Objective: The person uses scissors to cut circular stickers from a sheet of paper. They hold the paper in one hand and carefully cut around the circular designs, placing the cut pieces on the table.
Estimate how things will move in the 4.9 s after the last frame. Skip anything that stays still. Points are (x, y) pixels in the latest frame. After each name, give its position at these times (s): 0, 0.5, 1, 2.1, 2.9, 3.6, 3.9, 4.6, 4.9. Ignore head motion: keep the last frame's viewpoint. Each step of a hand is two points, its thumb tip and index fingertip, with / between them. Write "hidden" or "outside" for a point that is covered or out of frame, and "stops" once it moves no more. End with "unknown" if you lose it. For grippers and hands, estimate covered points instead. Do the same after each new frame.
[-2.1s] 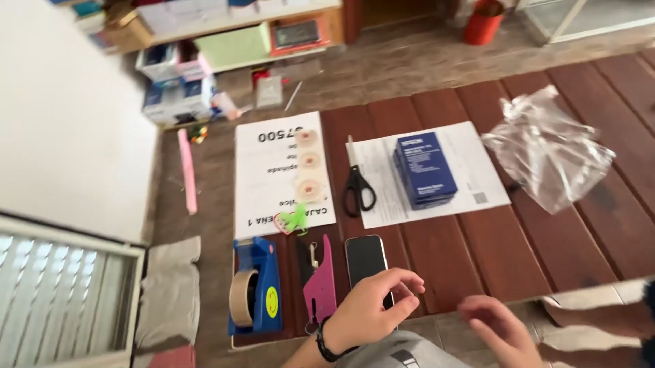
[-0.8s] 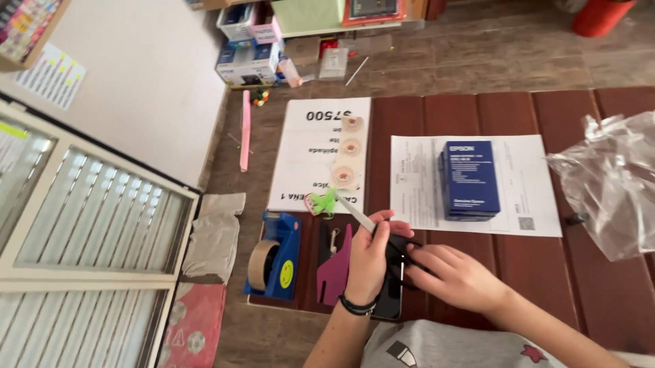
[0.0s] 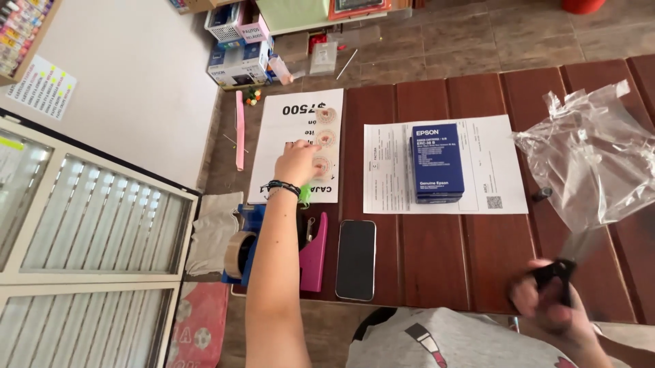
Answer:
black-handled scissors: (561, 270) (588, 285) outside outside outside hidden hidden outside outside
sheet of round stickers: (325, 136) (325, 136) (325, 136) (325, 136) (325, 136) (327, 134) (334, 125) outside outside
stack of cut sticker squares: (321, 167) (321, 167) (322, 167) outside outside stops
left hand: (321, 170)/(320, 148) (320, 172)/(331, 153) (318, 168)/(314, 160) outside (529, 192)/(504, 173) (327, 119)/(322, 112) (326, 93)/(327, 91) outside outside
right hand: (563, 315)/(531, 264) (617, 328)/(553, 272) (644, 316)/(628, 284) outside outside unknown

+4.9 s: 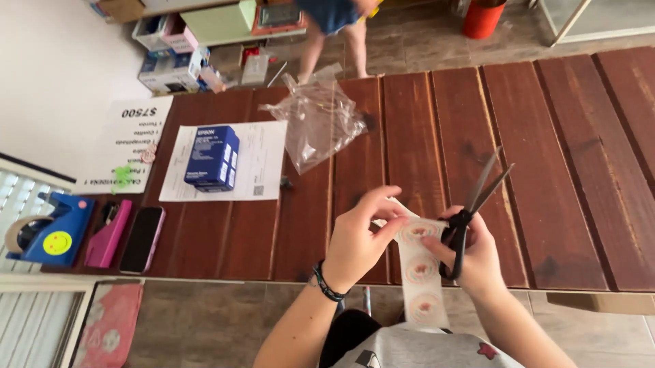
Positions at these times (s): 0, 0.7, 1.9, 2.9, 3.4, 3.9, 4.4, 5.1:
black-handled scissors: (464, 218) (479, 275) (418, 255) (421, 267) (404, 270) (407, 262) (423, 246) (400, 251)
sheet of round stickers: (421, 270) (365, 226) (378, 229) (353, 216) (379, 242) (369, 246) (371, 263) (351, 224)
left hand: (405, 223)/(396, 195) (355, 226)/(353, 212) (378, 234)/(378, 207) (334, 238)/(331, 217) (358, 256)/(358, 237) (358, 253)/(353, 233) (360, 261)/(352, 233) (352, 238)/(350, 236)
right hand: (426, 241)/(445, 219) (473, 302)/(467, 268) (413, 281)/(412, 261) (414, 293)/(407, 257) (400, 298)/(393, 268) (402, 289)/(400, 270) (408, 279)/(413, 241) (384, 284)/(389, 243)

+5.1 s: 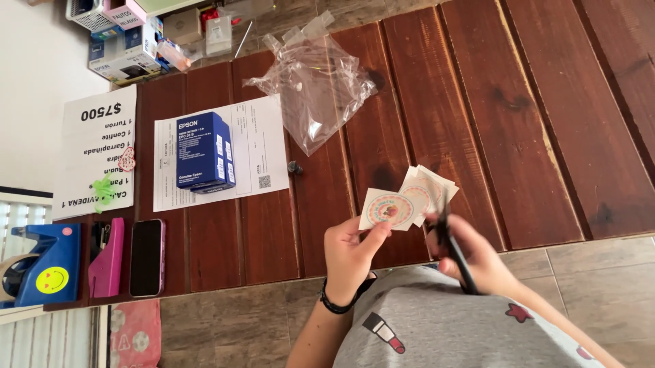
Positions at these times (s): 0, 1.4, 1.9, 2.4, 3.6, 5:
left hand: (394, 227)/(390, 224) (398, 224)/(389, 237) (396, 223)/(388, 232) (389, 220)/(384, 228) (389, 214)/(384, 220) (394, 211)/(401, 221)
right hand: (434, 267)/(427, 219) (431, 267)/(418, 232) (431, 266)/(419, 231) (432, 267)/(420, 232) (441, 269)/(430, 238) (448, 273)/(420, 242)

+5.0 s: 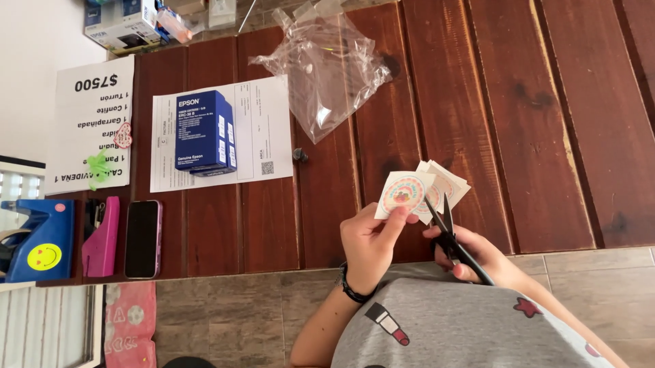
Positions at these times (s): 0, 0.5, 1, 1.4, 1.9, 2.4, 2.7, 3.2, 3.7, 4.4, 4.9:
black-handled scissors: (448, 235) (444, 218) (444, 219) (444, 217) (442, 219) (440, 219) (439, 219) (437, 220) (439, 221) (441, 221) (444, 222)
sheet of round stickers: (403, 195) (423, 202) (424, 206) (423, 208) (418, 206) (415, 204) (413, 203) (407, 201) stops
left hand: (406, 208)/(412, 219) (424, 214)/(426, 227) (429, 218)/(419, 238) (434, 217)/(423, 239) (425, 217)/(421, 232) (419, 215)/(418, 229) (414, 215)/(416, 227) (404, 215)/(407, 224) (402, 212)/(405, 221) (400, 212)/(403, 221) (397, 213)/(400, 223)
right hand: (456, 274)/(427, 239) (437, 254)/(419, 224) (434, 255)/(421, 227) (434, 253)/(427, 225) (434, 257)/(426, 228) (431, 254)/(426, 223) (431, 256)/(425, 224) (431, 259)/(423, 226) (436, 261)/(427, 227) (441, 263)/(431, 229) (445, 266)/(435, 234)

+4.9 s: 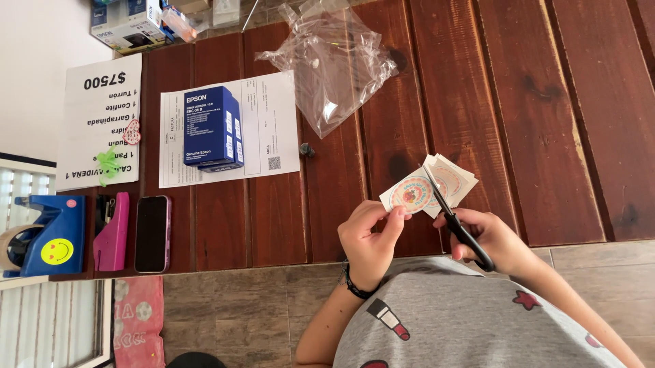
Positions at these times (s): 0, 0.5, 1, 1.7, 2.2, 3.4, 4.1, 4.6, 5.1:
black-handled scissors: (449, 216) (450, 216) (449, 221) (440, 225) (443, 216) (442, 215) (444, 218) (447, 219) (450, 222)
sheet of round stickers: (410, 195) (409, 195) (405, 196) (408, 203) (419, 209) (416, 208) stops
left hand: (402, 205)/(405, 216) (400, 206)/(402, 218) (402, 209)/(399, 221) (415, 210)/(418, 221) (433, 215)/(412, 240) (425, 211)/(407, 237) (420, 212)/(407, 232) stops
right hand: (451, 259)/(441, 228) (453, 260)/(441, 230) (450, 265)/(439, 235) (447, 271)/(424, 232) (435, 256)/(426, 232) (440, 257)/(430, 229) (443, 259)/(434, 231) (446, 261)/(436, 234) (450, 264)/(440, 237)

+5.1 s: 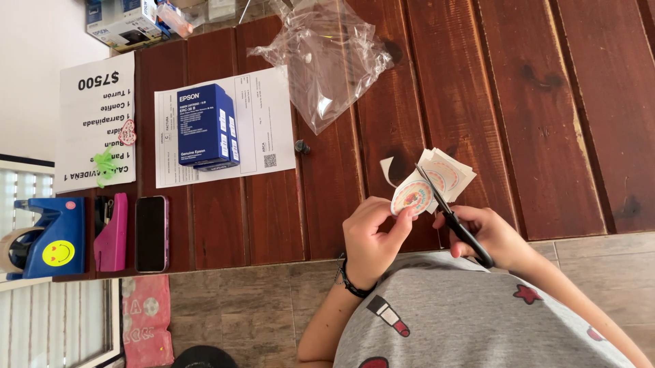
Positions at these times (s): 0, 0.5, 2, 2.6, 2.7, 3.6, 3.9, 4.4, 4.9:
left hand: (412, 206)/(405, 221) (409, 206)/(403, 219) (405, 205)/(402, 218) (410, 203)/(422, 215) (410, 201)/(419, 214) (423, 214)/(420, 231) (422, 213)/(419, 231) (420, 211)/(415, 227) (411, 209)/(407, 223)

